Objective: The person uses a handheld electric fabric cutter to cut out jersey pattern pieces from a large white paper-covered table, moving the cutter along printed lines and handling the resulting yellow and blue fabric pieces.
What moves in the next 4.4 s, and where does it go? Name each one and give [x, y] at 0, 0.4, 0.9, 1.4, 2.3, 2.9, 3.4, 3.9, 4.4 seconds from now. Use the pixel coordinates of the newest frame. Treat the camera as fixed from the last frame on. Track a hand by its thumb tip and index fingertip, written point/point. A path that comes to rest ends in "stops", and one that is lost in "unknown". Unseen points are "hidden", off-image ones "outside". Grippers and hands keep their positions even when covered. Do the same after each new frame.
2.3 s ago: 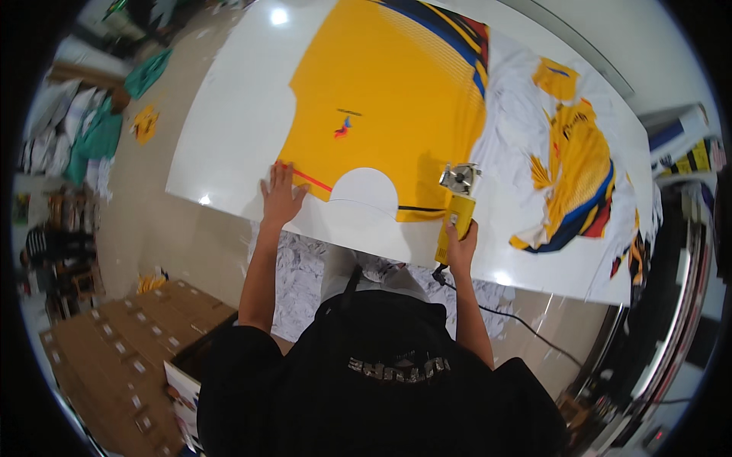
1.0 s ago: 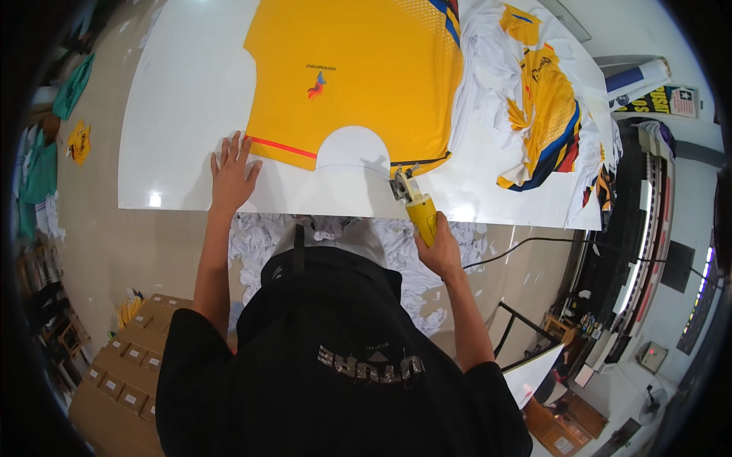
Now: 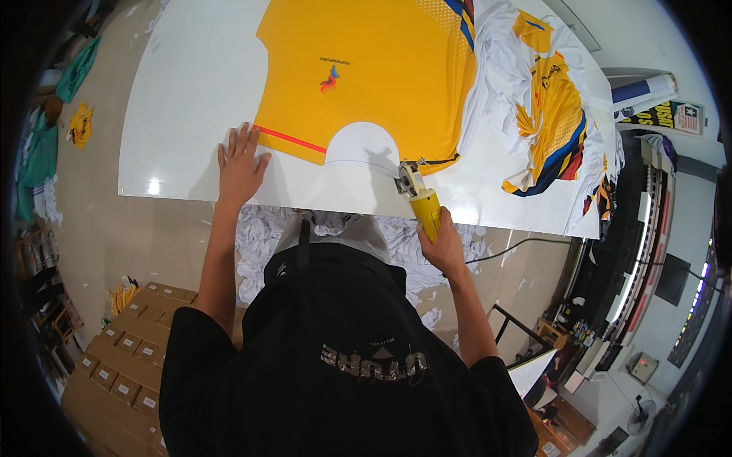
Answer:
yellow electric fabric cutter: [423, 203] [416, 207] [415, 205] [418, 185] [416, 156] [413, 139] [405, 128] [396, 120] [390, 117]
right hand: [421, 228]/[440, 210] [404, 232]/[428, 220] [401, 226]/[425, 219] [407, 206]/[428, 199] [416, 182]/[435, 159] [421, 166]/[433, 139] [421, 152]/[425, 122] [415, 141]/[413, 111] [411, 136]/[405, 105]

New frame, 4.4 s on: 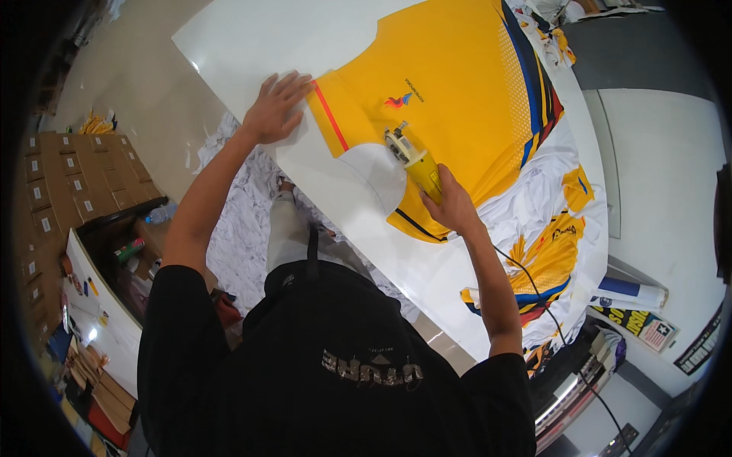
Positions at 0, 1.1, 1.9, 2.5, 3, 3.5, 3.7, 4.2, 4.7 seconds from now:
yellow electric fabric cutter: [420, 168] [402, 232] [308, 206] [308, 191] [313, 190] [315, 193] [316, 196] [321, 194] [335, 183]
right hand: [423, 195]/[438, 168] [397, 259]/[422, 239] [280, 213]/[303, 228] [279, 191]/[299, 211] [283, 185]/[301, 208] [287, 189]/[307, 211] [285, 195]/[307, 216] [291, 194]/[316, 213] [305, 183]/[325, 204]

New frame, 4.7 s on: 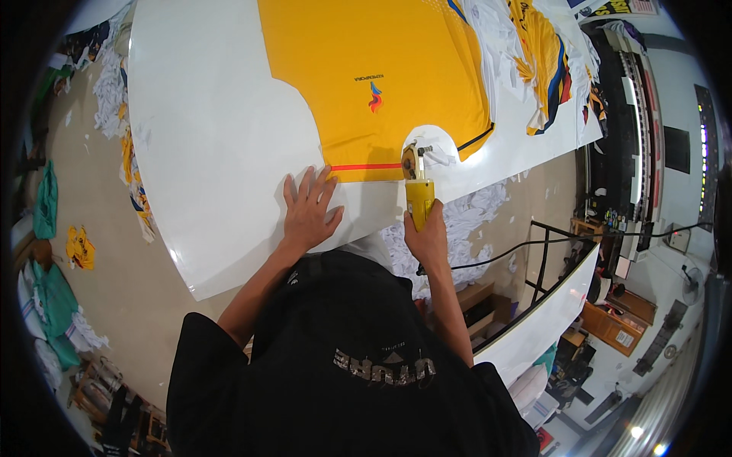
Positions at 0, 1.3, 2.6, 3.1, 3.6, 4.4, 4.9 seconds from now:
yellow electric fabric cutter: [419, 190] [425, 168] [485, 163] [499, 147] [508, 159] [500, 170] [488, 188]
large yellow jersey body panel: [373, 59] [373, 59] [326, 64] [345, 64] [350, 71] stops
left hand: [340, 209]/[333, 180] [341, 211]/[335, 184] [307, 95]/[270, 76] [428, 167]/[428, 120] [454, 141]/[456, 122] [425, 216]/[410, 215] [436, 210]/[431, 190]
right hand: [409, 214]/[430, 205] [411, 187]/[432, 186] [480, 177]/[490, 172] [495, 163]/[504, 157] [504, 178]/[512, 173] [500, 191]/[506, 179] [496, 210]/[502, 190]

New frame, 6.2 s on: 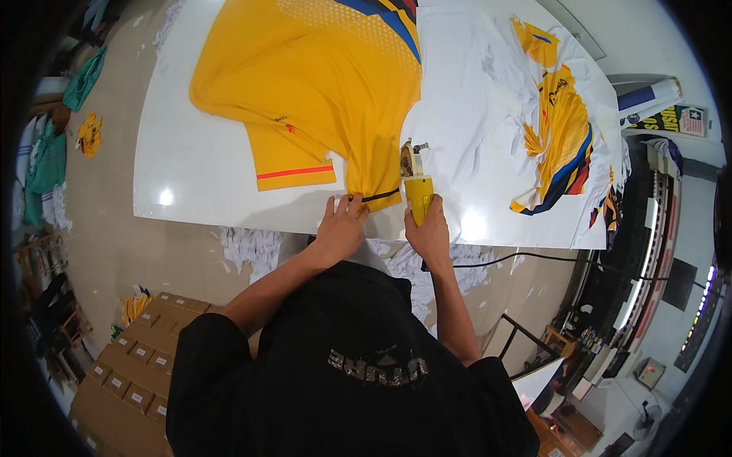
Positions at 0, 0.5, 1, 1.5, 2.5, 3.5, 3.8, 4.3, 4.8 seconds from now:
yellow electric fabric cutter: [417, 187] [418, 157] [421, 144] [423, 136] [421, 138] [445, 134] [450, 175] [464, 175] [469, 200]
large yellow jersey body panel: [320, 82] [317, 83] [316, 76] [311, 75] [308, 73] [307, 72] [318, 73] [319, 79] [318, 92]
left hand: [359, 237]/[365, 209] [351, 183]/[353, 152] [330, 175]/[332, 144] [326, 177]/[329, 148] [312, 185]/[312, 156] [333, 162]/[328, 135] [358, 146]/[347, 100] [340, 180]/[337, 117] [291, 76]/[266, 56]
right hand: [409, 211]/[430, 200] [405, 177]/[427, 174] [404, 162]/[426, 165] [406, 150]/[429, 155] [403, 151]/[426, 157] [433, 141]/[457, 147] [443, 189]/[453, 186] [458, 190]/[469, 183] [461, 218]/[476, 208]

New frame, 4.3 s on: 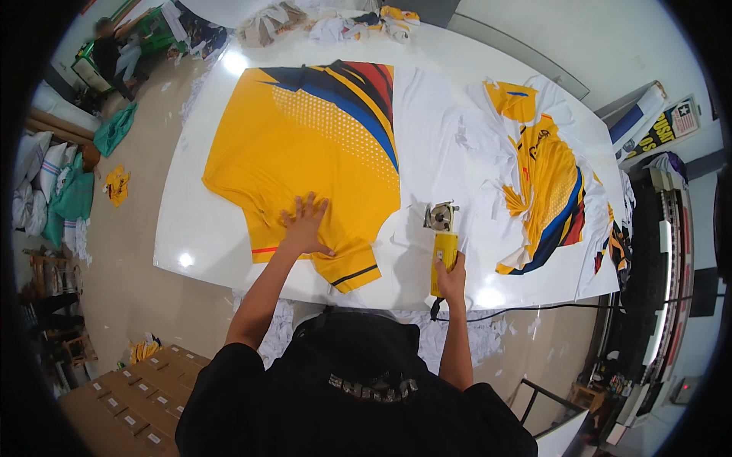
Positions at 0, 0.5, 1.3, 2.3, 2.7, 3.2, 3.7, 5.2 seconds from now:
yellow electric fabric cutter: [444, 246] [447, 268] [431, 278] [412, 264] [410, 233] [404, 177] [396, 128] [440, 198]
large yellow jersey body panel: [311, 166] [316, 177] [297, 188] [303, 190] [305, 192] [303, 194] [307, 194] [347, 198]
left hand: [329, 256]/[324, 200] [286, 163]/[265, 145] [361, 276]/[363, 250] [364, 290]/[366, 268] [363, 290]/[367, 269] [366, 286]/[366, 270] [364, 261]/[361, 250] [298, 202]/[303, 200]
right hand: [438, 260]/[451, 253] [439, 286]/[456, 275] [425, 299]/[445, 285] [405, 286]/[423, 275] [404, 253]/[422, 244] [400, 197]/[417, 188] [392, 143]/[409, 137] [439, 197]/[446, 201]

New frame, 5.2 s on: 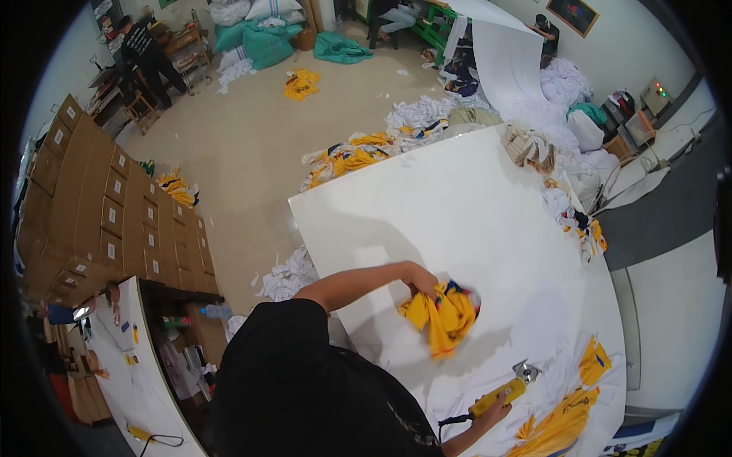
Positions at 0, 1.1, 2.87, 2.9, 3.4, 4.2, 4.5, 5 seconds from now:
yellow electric fabric cutter: [503, 392] [462, 413] outside outside outside [465, 431] outside [483, 371]
large yellow jersey body panel: [441, 315] [315, 124] stops
yellow sleeve piece with red mark: [525, 428] hidden [537, 356] [539, 342] [535, 310] [412, 256] [401, 255] [410, 263]
left hand: [433, 302]/[434, 302] [381, 217]/[376, 201] [533, 335]/[544, 311] [533, 321]/[543, 295] [472, 334]/[482, 323] [359, 267]/[352, 229] [474, 323]/[486, 299] [424, 302]/[427, 276]
right hand: [505, 392]/[503, 396] [460, 412]/[460, 414] outside outside outside [460, 435]/[464, 433] outside [472, 379]/[487, 379]

